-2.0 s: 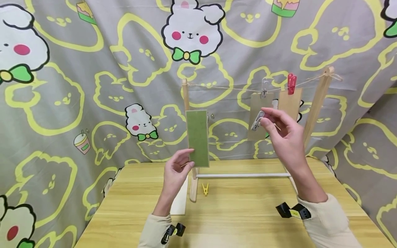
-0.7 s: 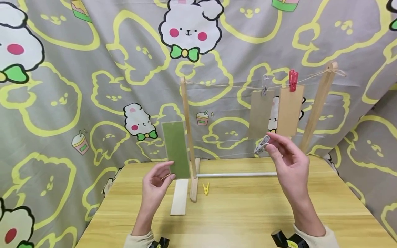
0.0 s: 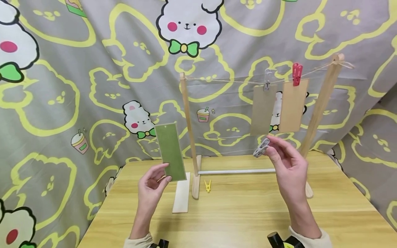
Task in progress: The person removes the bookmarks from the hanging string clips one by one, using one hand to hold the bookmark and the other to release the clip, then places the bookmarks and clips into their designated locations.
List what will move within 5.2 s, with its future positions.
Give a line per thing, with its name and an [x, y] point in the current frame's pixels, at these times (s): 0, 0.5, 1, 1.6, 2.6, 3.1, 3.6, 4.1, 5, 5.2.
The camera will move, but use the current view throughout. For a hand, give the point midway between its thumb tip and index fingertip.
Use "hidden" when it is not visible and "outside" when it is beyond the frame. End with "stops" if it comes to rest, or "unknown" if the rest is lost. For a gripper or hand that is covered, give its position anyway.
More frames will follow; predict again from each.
green bookmark: [171, 152] [170, 154] [168, 155] [164, 156] [165, 160] [166, 163] [160, 170] [157, 174] [161, 182] [163, 183]
gray clothespin: [261, 147] [255, 150] [251, 150] [248, 153] [238, 160] [235, 162] [234, 164] [233, 171] [227, 178] [225, 179]
left hand: [169, 173] [167, 175] [165, 176] [161, 175] [161, 177] [161, 180] [156, 187] [152, 190] [155, 196] [157, 196]
right hand: [271, 145] [265, 147] [260, 147] [254, 150] [242, 155] [237, 157] [236, 160] [234, 166] [227, 171] [226, 173]

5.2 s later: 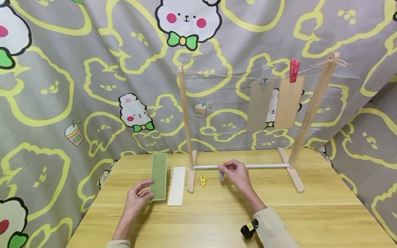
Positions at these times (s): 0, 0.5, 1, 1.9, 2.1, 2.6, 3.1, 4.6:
green bookmark: [159, 177] [155, 180] [154, 182] [158, 184] [159, 184] [158, 185] [162, 191] [162, 191]
gray clothespin: [221, 174] [215, 177] [212, 180] [211, 181] stops
left hand: [152, 190] [152, 192] [151, 195] [153, 198] [153, 197] [152, 194] [147, 185] [159, 168]
right hand: [222, 168] [217, 171] [213, 174] [211, 177] [211, 177] [212, 177] [214, 178] [218, 170]

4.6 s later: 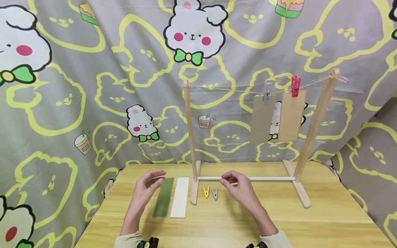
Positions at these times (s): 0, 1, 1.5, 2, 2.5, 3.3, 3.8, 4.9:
left hand: [162, 177] [174, 173] [185, 173] [192, 174] [200, 176] [218, 176] [227, 163] [245, 145]
right hand: [221, 180] [230, 175] [240, 172] [251, 168] [262, 165] [275, 155] [285, 143] [291, 112]

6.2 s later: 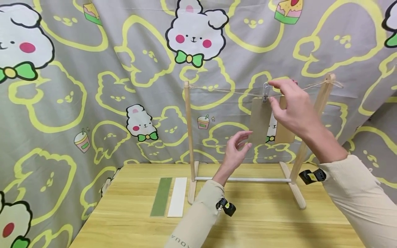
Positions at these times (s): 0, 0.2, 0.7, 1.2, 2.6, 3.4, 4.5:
gray-beige bookmark: [260, 121] [260, 121] [261, 123] [261, 125] [254, 127] [249, 130] [240, 135]
gray clothespin: [265, 92] [265, 92] [266, 92] [265, 93] [264, 83] [269, 84] [276, 100]
left hand: [253, 139] [255, 139] [256, 140] [254, 142] [246, 143] [242, 146] [233, 152]
right hand: [271, 89] [269, 88] [268, 85] [266, 83] [266, 71] [273, 72] [283, 89]

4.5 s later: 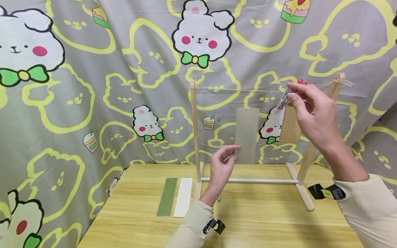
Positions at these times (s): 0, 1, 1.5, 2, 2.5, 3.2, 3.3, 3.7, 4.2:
gray-beige bookmark: [246, 136] [236, 141] [222, 142] [210, 145] [198, 147] [191, 150] [190, 150] [184, 152] [175, 156]
gray clothespin: [283, 100] [288, 114] [292, 121] [291, 128] [287, 137] [287, 144] [286, 145] [284, 149] [278, 153]
left hand: [239, 153] [228, 158] [215, 159] [205, 162] [194, 165] [187, 168] [186, 168] [180, 170] [169, 172]
right hand: [291, 89] [297, 109] [303, 118] [303, 129] [298, 139] [298, 146] [299, 147] [296, 151] [287, 155]

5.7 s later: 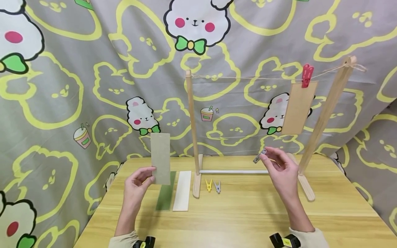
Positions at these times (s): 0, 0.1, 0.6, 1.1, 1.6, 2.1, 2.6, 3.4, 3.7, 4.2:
gray-beige bookmark: [161, 158] [160, 158] [156, 159] [155, 159] [154, 169] [150, 175] [149, 179] [147, 184] [148, 186] [147, 187]
gray clothespin: [260, 156] [259, 157] [256, 159] [250, 162] [244, 165] [242, 168] [239, 171] [237, 174] [234, 177] [231, 183]
left hand: [153, 175] [153, 175] [150, 175] [149, 175] [147, 185] [143, 190] [140, 193] [136, 197] [137, 199] [138, 200]
right hand: [265, 154] [265, 154] [261, 155] [253, 157] [247, 160] [243, 162] [240, 165] [236, 168] [234, 170] [230, 177]

